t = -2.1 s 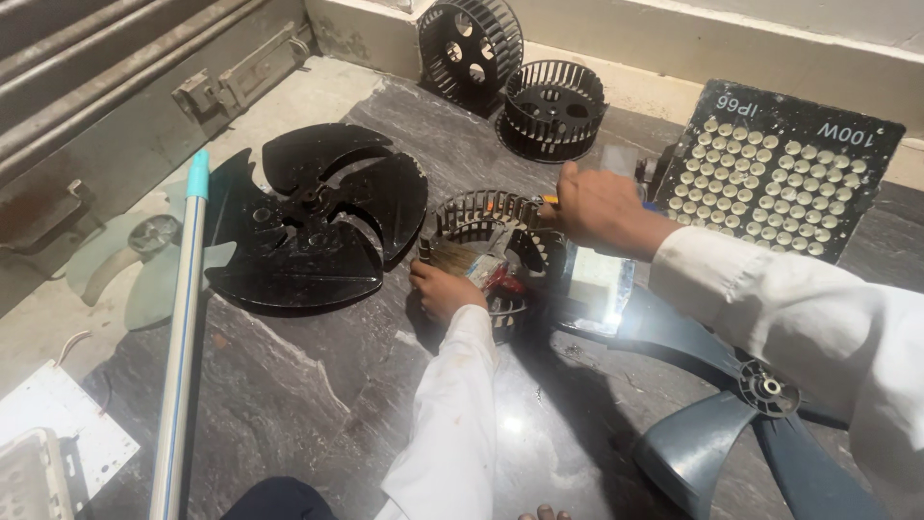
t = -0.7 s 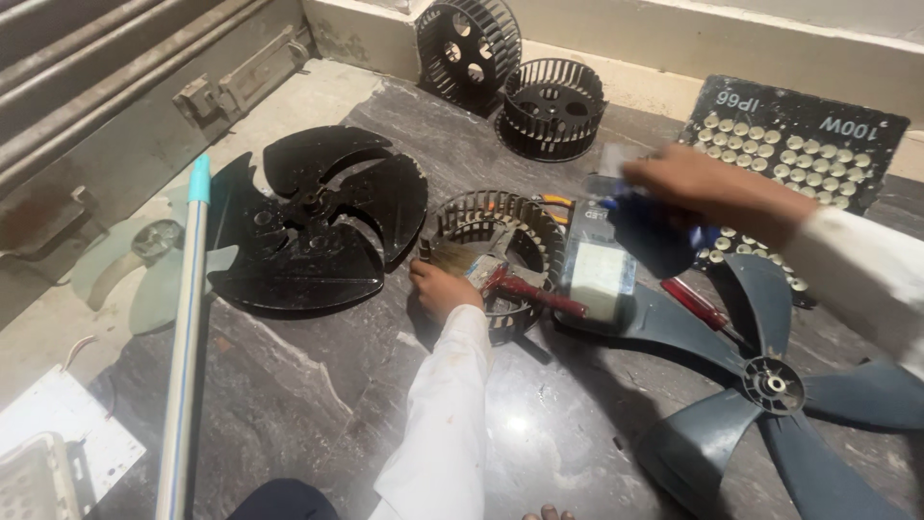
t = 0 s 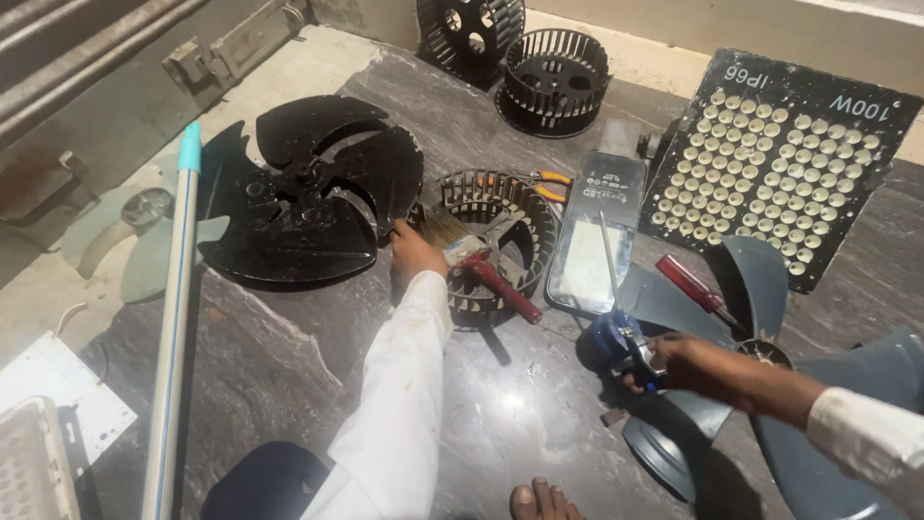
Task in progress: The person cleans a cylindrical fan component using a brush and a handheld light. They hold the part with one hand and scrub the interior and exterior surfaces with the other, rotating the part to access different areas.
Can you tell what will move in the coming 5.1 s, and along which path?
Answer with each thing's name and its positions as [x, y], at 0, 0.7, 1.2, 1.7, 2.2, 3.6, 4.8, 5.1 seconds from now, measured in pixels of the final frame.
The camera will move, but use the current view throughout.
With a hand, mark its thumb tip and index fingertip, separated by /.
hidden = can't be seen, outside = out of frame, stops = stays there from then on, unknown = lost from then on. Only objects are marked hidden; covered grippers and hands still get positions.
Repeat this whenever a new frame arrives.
red-handled paintbrush: [476, 264] [465, 230] [498, 218] [475, 209] [491, 222] [455, 195] [519, 201] [519, 172]
left hand: [437, 244]/[400, 225] [421, 243]/[413, 225] [420, 223]/[410, 227] [418, 220]/[410, 228] [426, 220]/[404, 233] [417, 219]/[410, 236] [429, 250]/[415, 243] [428, 251]/[415, 245]
right hand: [647, 341]/[631, 360] [515, 262]/[480, 246] [525, 200]/[518, 206] [498, 189]/[495, 198] [472, 242]/[470, 245] [440, 192]/[459, 197] [508, 234]/[509, 215] [506, 193]/[518, 192]

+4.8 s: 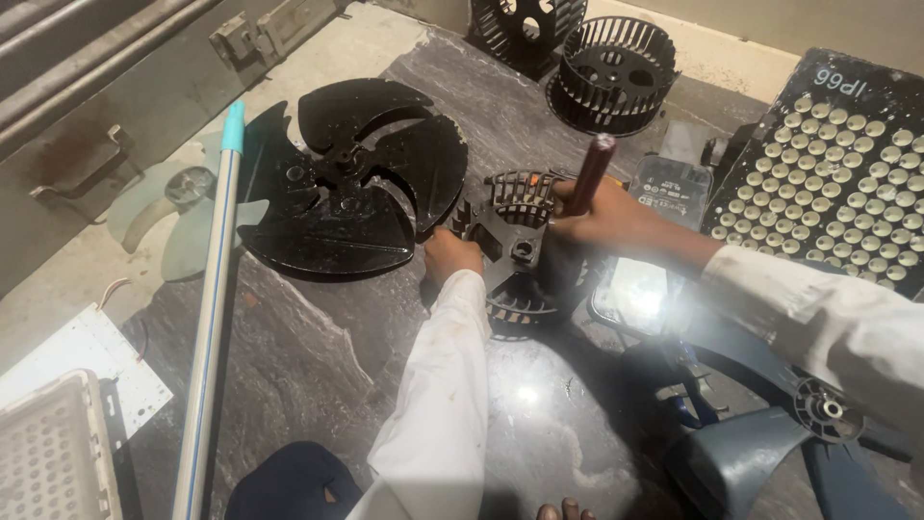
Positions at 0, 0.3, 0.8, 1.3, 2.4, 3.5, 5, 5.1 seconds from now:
red-handled paintbrush: [577, 209] [582, 180] [523, 176] [515, 169] [521, 246] [540, 241] [554, 215] [582, 201]
left hand: [465, 245]/[451, 236] [464, 246]/[451, 239] [469, 221]/[453, 234] [469, 222]/[453, 236] [466, 220]/[450, 234] [467, 221]/[453, 237] [464, 228]/[449, 239] [464, 229]/[448, 237]
right hand: [553, 238]/[555, 217] [556, 195]/[568, 194] [499, 178]/[516, 187] [494, 172]/[508, 177] [514, 261]/[509, 254] [534, 256]/[537, 242] [542, 215]/[544, 220] [560, 199]/[566, 201]

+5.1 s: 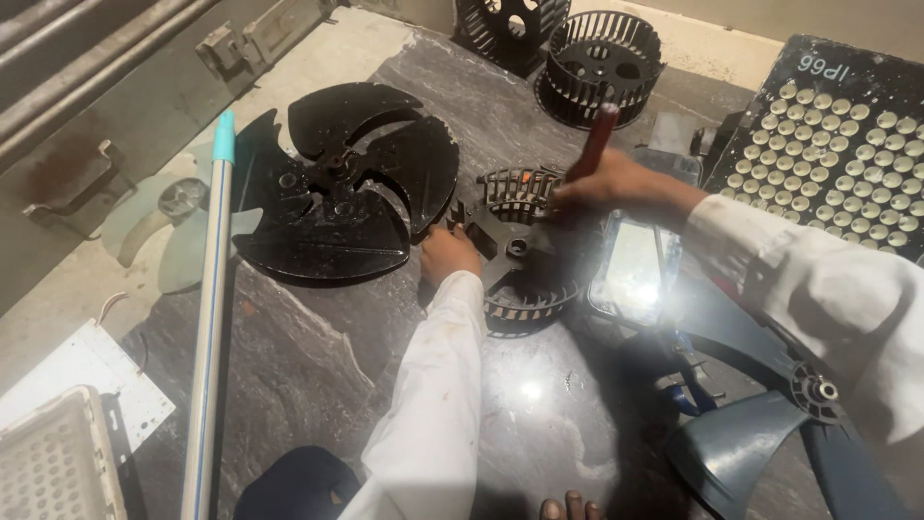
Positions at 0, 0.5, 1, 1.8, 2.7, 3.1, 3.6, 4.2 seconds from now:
red-handled paintbrush: [575, 195] [573, 156] [581, 194] [583, 180] [533, 197] [544, 197] [545, 199] [561, 207]
right hand: [552, 194]/[559, 196] [565, 143]/[560, 152] [565, 183]/[565, 184] [560, 174]/[560, 176] [524, 206]/[535, 195] [550, 211]/[556, 201] [539, 216]/[552, 205] [550, 205]/[541, 204]

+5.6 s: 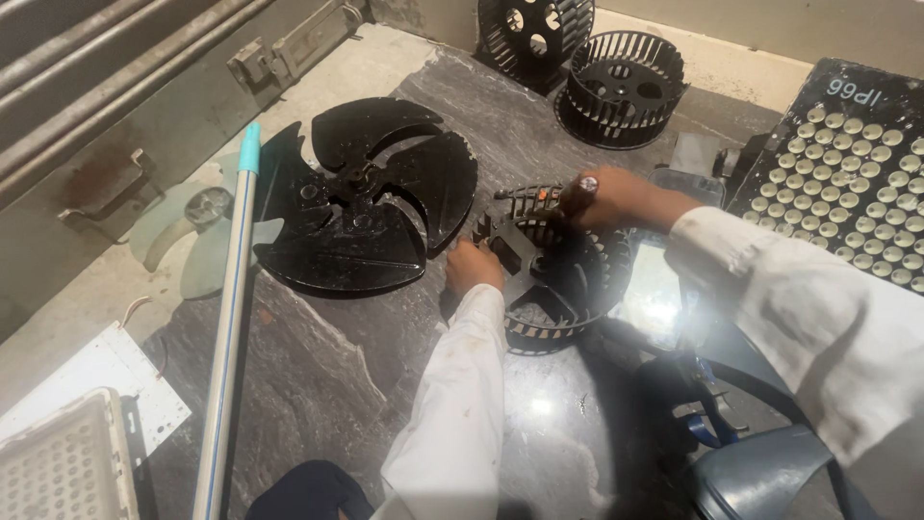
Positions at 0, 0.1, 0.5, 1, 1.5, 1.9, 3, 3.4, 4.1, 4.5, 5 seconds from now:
red-handled paintbrush: [570, 214] [563, 216] [577, 217] [563, 223] [533, 222] [524, 216] [522, 244] [529, 230] [519, 246] [546, 241] [546, 206]
black cylindrical blower wheel: [546, 267] [547, 268] [542, 267] [527, 261] [519, 257] [526, 265] [532, 265] [533, 271] stops
left hand: [484, 244]/[472, 246] [483, 243]/[473, 246] [483, 243]/[470, 244] [468, 256]/[461, 250] [468, 261]/[451, 261] [478, 223]/[422, 195] [479, 251]/[458, 236] [481, 255]/[465, 247] [480, 243]/[471, 248] [469, 228]/[468, 245] [457, 217]/[467, 230]
right hand: [577, 222]/[567, 216] [572, 216]/[568, 205] [573, 216]/[578, 215] [560, 235]/[546, 217] [517, 232]/[529, 231] [526, 217]/[531, 202] [530, 254]/[545, 241] [508, 223]/[516, 237] [498, 253]/[523, 249] [534, 207]/[529, 236] [566, 173]/[542, 200]

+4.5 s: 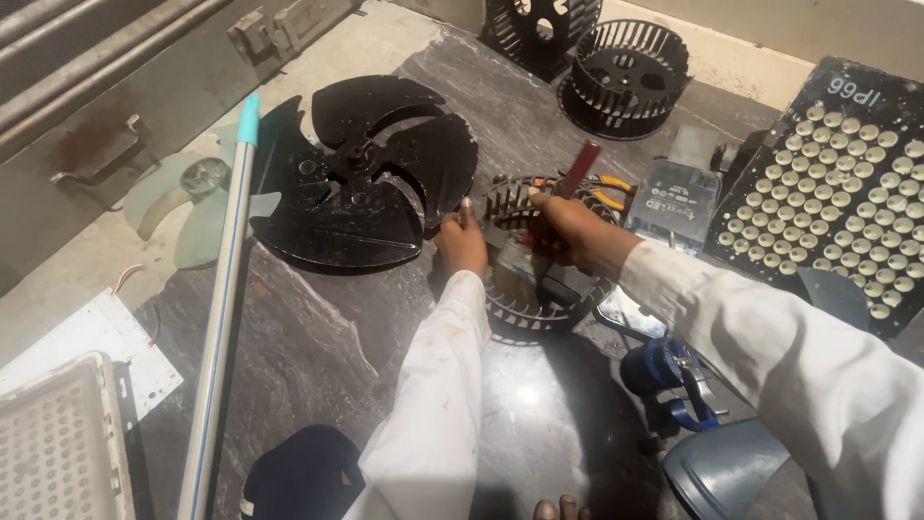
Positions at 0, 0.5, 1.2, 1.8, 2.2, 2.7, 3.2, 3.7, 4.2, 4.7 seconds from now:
red-handled paintbrush: [543, 228] [545, 193] [539, 240] [559, 228] [579, 216] [581, 228] [550, 207] [584, 178] [580, 185] [555, 210]
left hand: [467, 212]/[465, 230] [455, 200]/[465, 214] [446, 199]/[461, 227] [455, 198]/[459, 221] [478, 212]/[454, 232] [471, 229]/[457, 228] [474, 225]/[459, 224] [477, 224]/[464, 224] [477, 234]/[464, 230] [472, 233]/[463, 228]
right hand: [533, 194]/[527, 223] [567, 161]/[541, 187] [544, 240]/[530, 232] [558, 215]/[554, 236] [562, 211]/[562, 228] [562, 215]/[558, 222] [536, 212]/[542, 209] [576, 176]/[582, 181] [565, 183]/[567, 182] [544, 209]/[539, 216]

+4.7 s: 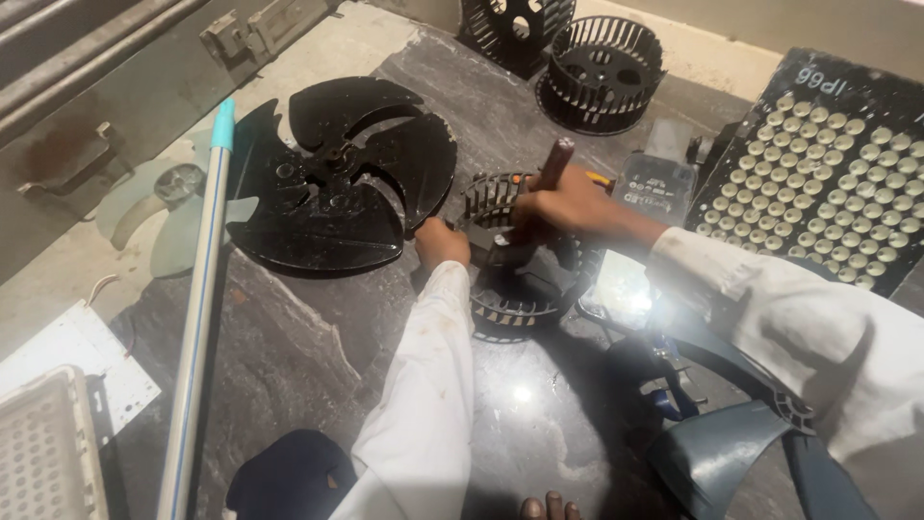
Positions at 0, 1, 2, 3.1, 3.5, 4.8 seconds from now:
red-handled paintbrush: [534, 205] [540, 229] [545, 238] [582, 104] [541, 134] [522, 136]
left hand: [455, 232]/[446, 227] [469, 212]/[450, 226] [448, 193]/[451, 227] [468, 230]/[449, 228] [463, 232]/[449, 226] [469, 240]/[461, 235]
right hand: [523, 205]/[519, 212] [549, 224]/[528, 217] [552, 211]/[546, 211] [566, 120]/[565, 99] [532, 148]/[529, 134] [520, 131]/[513, 124]

